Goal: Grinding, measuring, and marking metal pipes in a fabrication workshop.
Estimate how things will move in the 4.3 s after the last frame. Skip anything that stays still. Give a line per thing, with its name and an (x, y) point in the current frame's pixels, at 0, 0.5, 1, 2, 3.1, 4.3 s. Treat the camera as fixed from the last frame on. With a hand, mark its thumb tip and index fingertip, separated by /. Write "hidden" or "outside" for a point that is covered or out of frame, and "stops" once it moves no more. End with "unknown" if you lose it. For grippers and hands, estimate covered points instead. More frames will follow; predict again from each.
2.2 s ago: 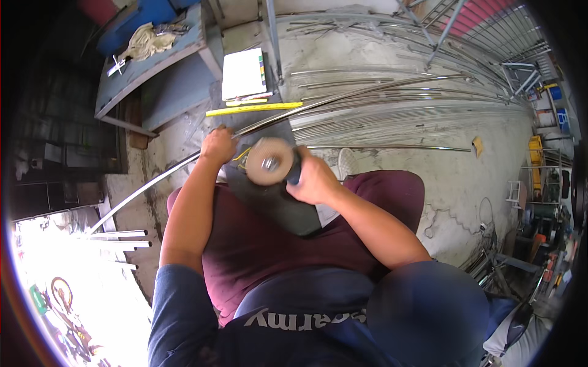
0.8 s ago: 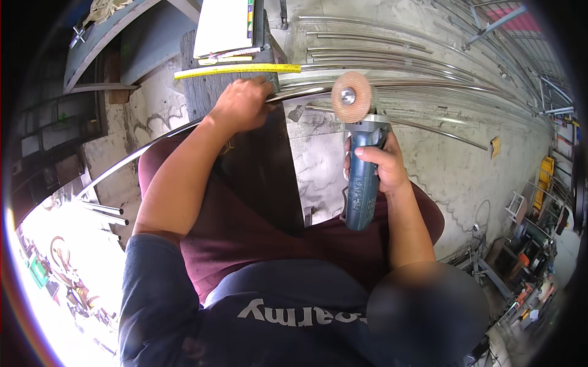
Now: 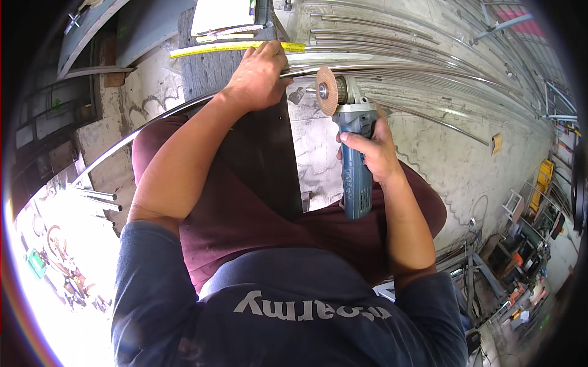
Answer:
long shiny steel pipe: (280, 76) (280, 74) (283, 74) (296, 78) (288, 74) (285, 77)
left hand: (287, 78)/(283, 62) (286, 75)/(283, 67) (286, 79)/(282, 71) (315, 86)/(305, 75) (291, 71)/(286, 77) (296, 71)/(288, 75)
right hand: (342, 136)/(354, 99) (362, 106)/(347, 103) (328, 125)/(341, 108) (352, 130)/(352, 124) (338, 127)/(349, 106) (337, 126)/(349, 107)

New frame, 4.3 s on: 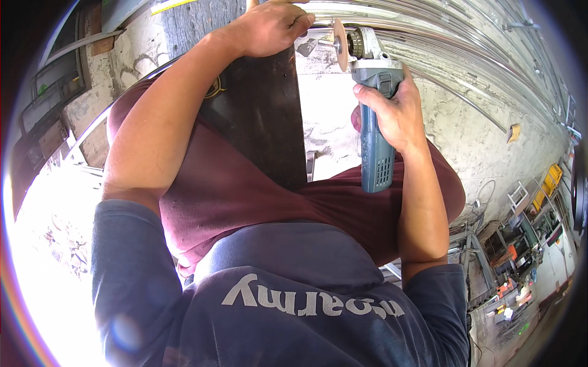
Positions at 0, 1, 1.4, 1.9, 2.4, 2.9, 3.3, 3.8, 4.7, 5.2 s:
left hand: (309, 19)/(298, 24) (308, 24)/(301, 19) (310, 24)/(303, 19) (311, 25)/(300, 21) (311, 25)/(298, 20) (309, 28)/(297, 20) (309, 30)/(296, 21) stops

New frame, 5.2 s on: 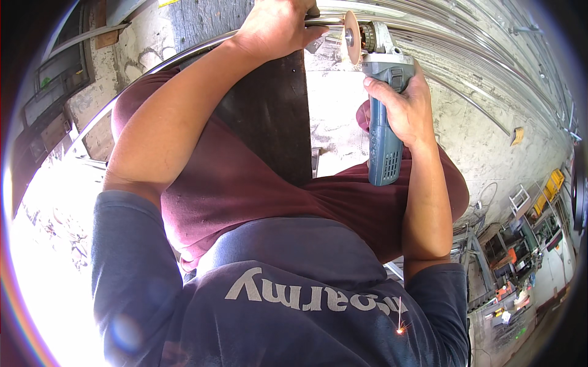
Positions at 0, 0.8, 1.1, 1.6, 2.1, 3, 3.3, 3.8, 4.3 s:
left hand: (316, 29)/(306, 15) (320, 18)/(307, 20) (320, 19)/(307, 20) (319, 22)/(307, 18) (319, 24)/(309, 18) stops

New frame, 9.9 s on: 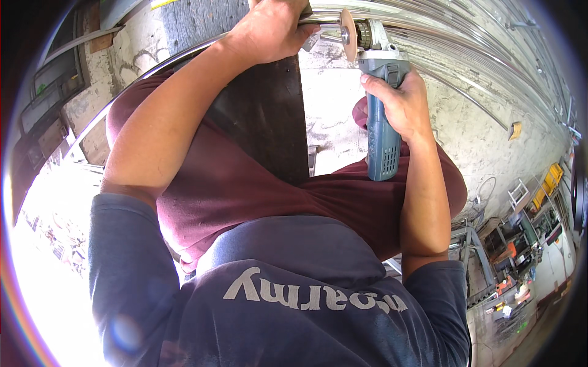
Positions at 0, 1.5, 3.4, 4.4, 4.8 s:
blue angle grinder: (381, 95) (403, 91) (375, 92) stops
long shiny steel pipe: (298, 18) (197, 49) (158, 67) (165, 64) (166, 64)
left hand: (308, 27)/(299, 14) (315, 24)/(308, 10) (318, 21)/(294, 28) (322, 22)/(299, 28) (321, 23)/(299, 29)
right hand: (365, 78)/(369, 75) (387, 75)/(391, 76) (358, 77)/(365, 70) (353, 78)/(370, 62) (354, 76)/(368, 62)

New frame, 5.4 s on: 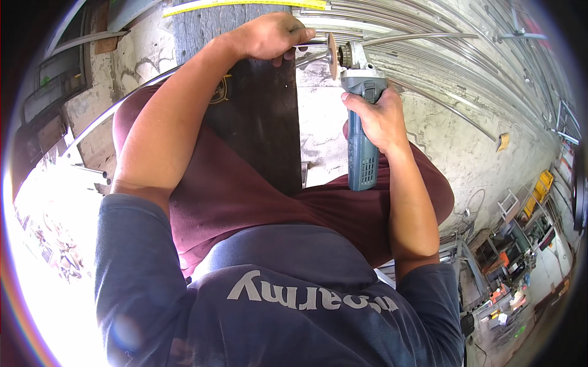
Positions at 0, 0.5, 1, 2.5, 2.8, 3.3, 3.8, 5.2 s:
blue angle grinder: (362, 110) (361, 110) (362, 110) (402, 83) (392, 63) (363, 62) (315, 98) (283, 101)
long shiny steel pipe: (171, 72) (174, 70) (181, 69) (122, 108) (93, 162) (73, 197) (80, 177) (84, 176)
left hand: (318, 32)/(294, 49) (308, 38)/(297, 39) (311, 52)/(296, 38) (292, 60)/(279, 36) (217, 89)/(203, 83) (112, 160)/(109, 158) (126, 151)/(117, 144) (120, 162)/(133, 146)
right hand: (345, 97)/(354, 86) (344, 96)/(355, 85) (344, 95)/(356, 80) (412, 52)/(398, 55) (396, 38)/(380, 33) (358, 50)/(344, 46) (309, 119)/(307, 102) (290, 124)/(293, 82)

